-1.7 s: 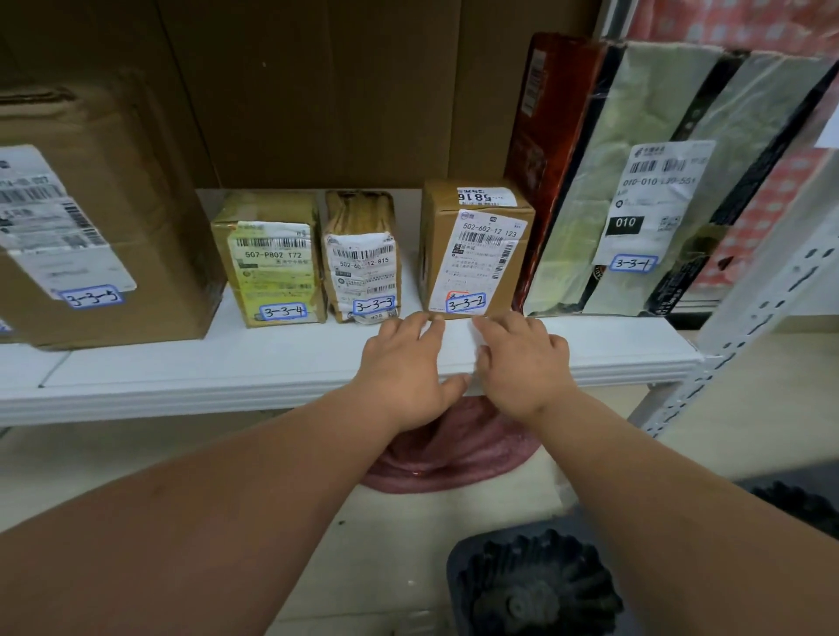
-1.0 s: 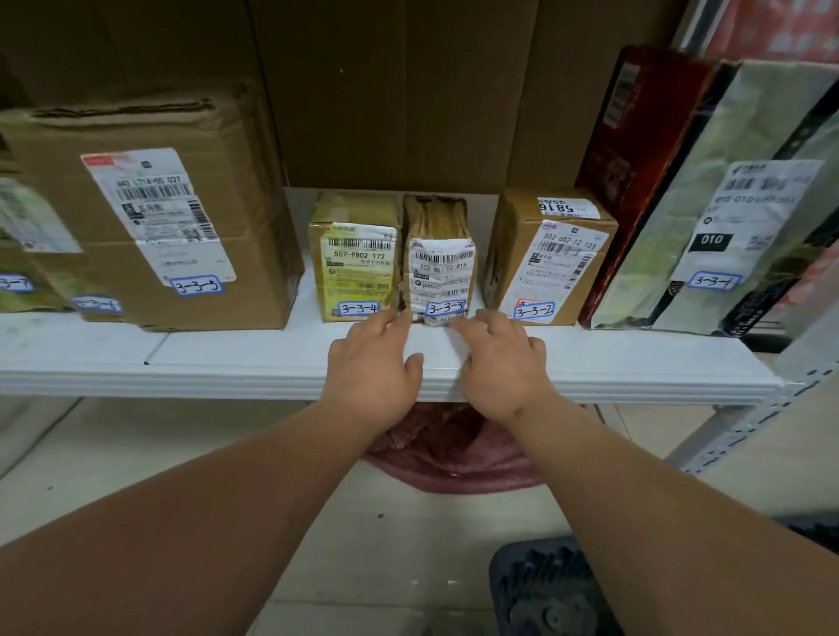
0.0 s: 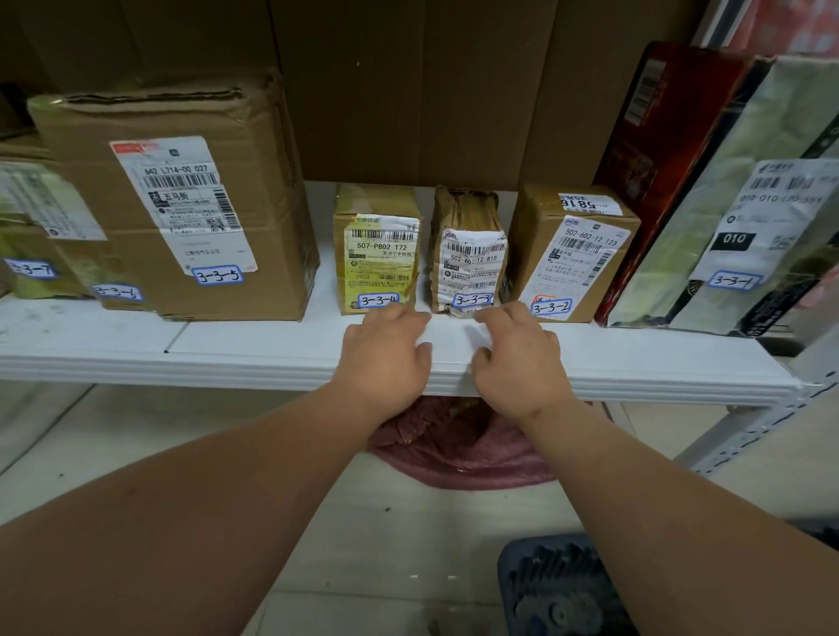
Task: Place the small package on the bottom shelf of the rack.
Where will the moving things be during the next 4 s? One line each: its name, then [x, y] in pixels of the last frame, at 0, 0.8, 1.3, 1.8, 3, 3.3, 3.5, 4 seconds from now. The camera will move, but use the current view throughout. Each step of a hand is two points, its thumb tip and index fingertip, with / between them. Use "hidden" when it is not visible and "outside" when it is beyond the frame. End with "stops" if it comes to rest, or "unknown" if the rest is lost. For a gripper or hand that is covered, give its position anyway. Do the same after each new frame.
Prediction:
left hand: [425, 339]/[427, 305] [333, 329]/[343, 296] [239, 349]/[225, 330] [207, 338]/[180, 309] [118, 344]/[115, 307] [109, 347]/[104, 298] [113, 343]/[111, 294] [123, 330]/[122, 290]
right hand: [481, 350]/[473, 311] [402, 342]/[399, 308] [333, 365]/[312, 342] [263, 349]/[278, 324] [131, 348]/[154, 329] [109, 341]/[144, 311] [116, 332]/[145, 310] [120, 327]/[148, 311]

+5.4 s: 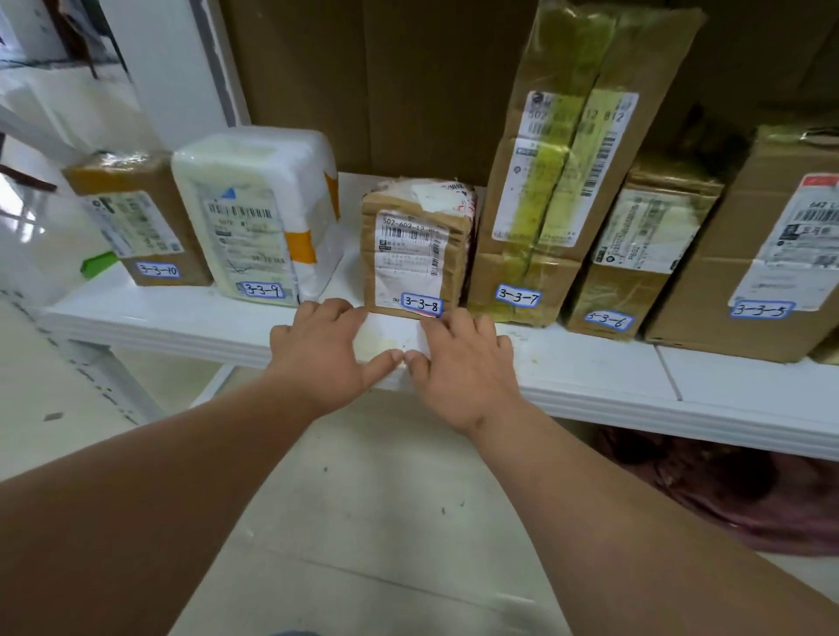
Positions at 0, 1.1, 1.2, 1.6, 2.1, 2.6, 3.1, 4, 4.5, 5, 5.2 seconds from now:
left hand: [397, 347]/[364, 306] [220, 327]/[214, 300] [218, 323]/[217, 294] [224, 312]/[231, 277] [227, 313]/[234, 276] [285, 327]/[276, 297] [339, 209]/[320, 166] unknown
right hand: [409, 346]/[423, 327] [292, 343]/[285, 308] [279, 337]/[279, 303] [263, 323]/[301, 295] [261, 326]/[304, 299] [326, 351]/[325, 326] [401, 270]/[411, 272] unknown

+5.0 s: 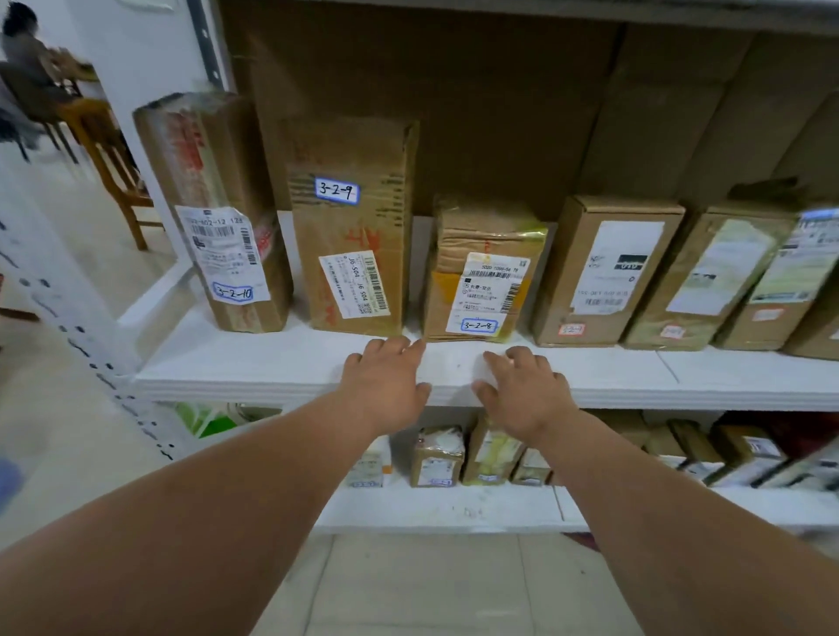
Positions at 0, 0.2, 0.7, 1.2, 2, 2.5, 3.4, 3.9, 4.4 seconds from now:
left hand: [430, 378]/[423, 331] [444, 372]/[431, 327] [434, 369]/[421, 330] [347, 367]/[330, 329] [344, 378]/[328, 328] [403, 378]/[400, 337] [685, 403]/[661, 353] [685, 390]/[656, 345] [796, 404]/[759, 361]
right hand: [476, 376]/[486, 350] [477, 366]/[488, 343] [451, 365]/[449, 356] [378, 362]/[387, 340] [370, 351]/[387, 333] [447, 376]/[449, 359] [709, 386]/[699, 368] [694, 365]/[690, 352] [815, 387]/[793, 383]

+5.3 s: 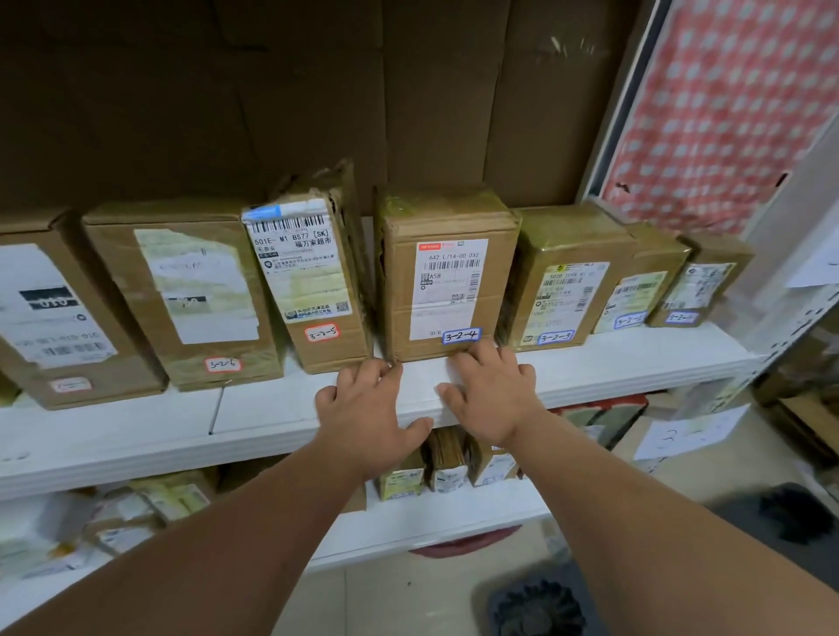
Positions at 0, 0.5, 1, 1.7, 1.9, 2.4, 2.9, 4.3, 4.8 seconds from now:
left hand: [430, 409]/[401, 354] [448, 407]/[419, 357] [553, 388]/[514, 341] [559, 386]/[516, 340] [588, 391]/[553, 349] [649, 378]/[607, 339] [649, 365]/[598, 329] [579, 373]/[542, 340] [567, 376]/[523, 337]
right hand: [440, 381]/[453, 366] [508, 375]/[507, 376] [572, 366]/[566, 355] [583, 362]/[571, 354] [614, 354]/[602, 356] [675, 343]/[669, 340] [675, 339]/[671, 333] [594, 367]/[579, 352] [576, 363]/[567, 343]

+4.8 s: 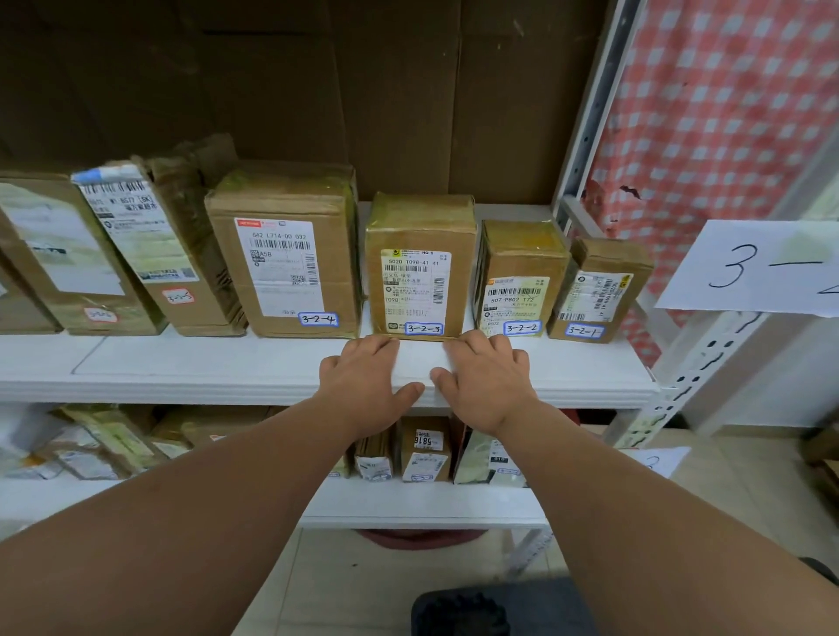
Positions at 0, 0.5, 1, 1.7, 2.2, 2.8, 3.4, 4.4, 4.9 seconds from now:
left hand: [422, 376]/[397, 331] [395, 375]/[376, 338] [303, 365]/[288, 337] [279, 368]/[271, 333] [234, 376]/[240, 336] [242, 344]/[255, 283] outside outside outside
right hand: [434, 364]/[444, 344] [414, 371]/[419, 362] [324, 367]/[336, 346] [318, 366]/[327, 354] [286, 369]/[296, 362] [283, 347]/[316, 318] outside/[526, 8] outside outside

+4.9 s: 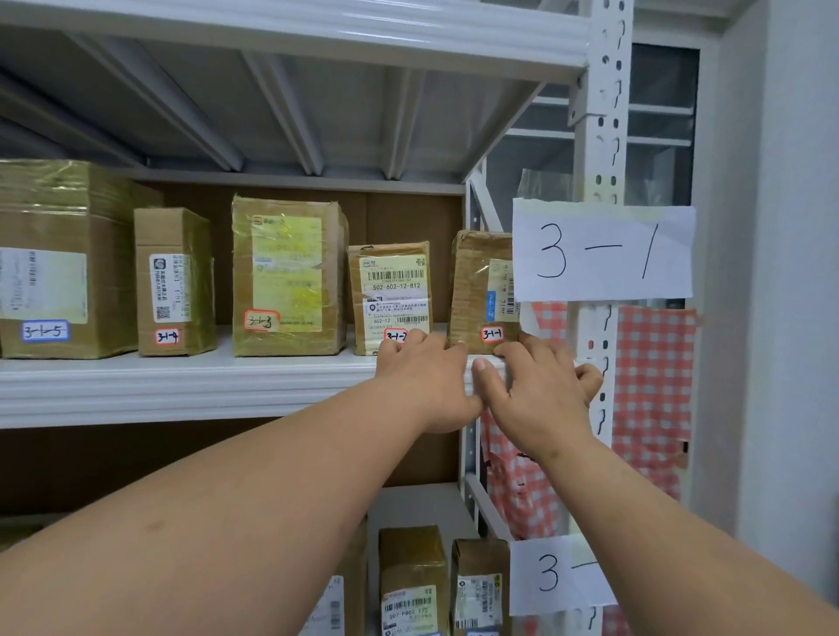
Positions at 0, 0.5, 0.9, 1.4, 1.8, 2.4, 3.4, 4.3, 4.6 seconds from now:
left hand: [486, 383]/[463, 343] [455, 389]/[442, 347] [399, 389]/[381, 351] [398, 391]/[386, 352] [342, 393]/[339, 347] [272, 396]/[268, 352] outside outside outside
right hand: [489, 360]/[493, 353] [481, 375]/[488, 356] [402, 370]/[405, 361] [391, 363]/[408, 357] [354, 375]/[359, 365] [278, 360]/[301, 357] [87, 403]/[97, 374] outside outside

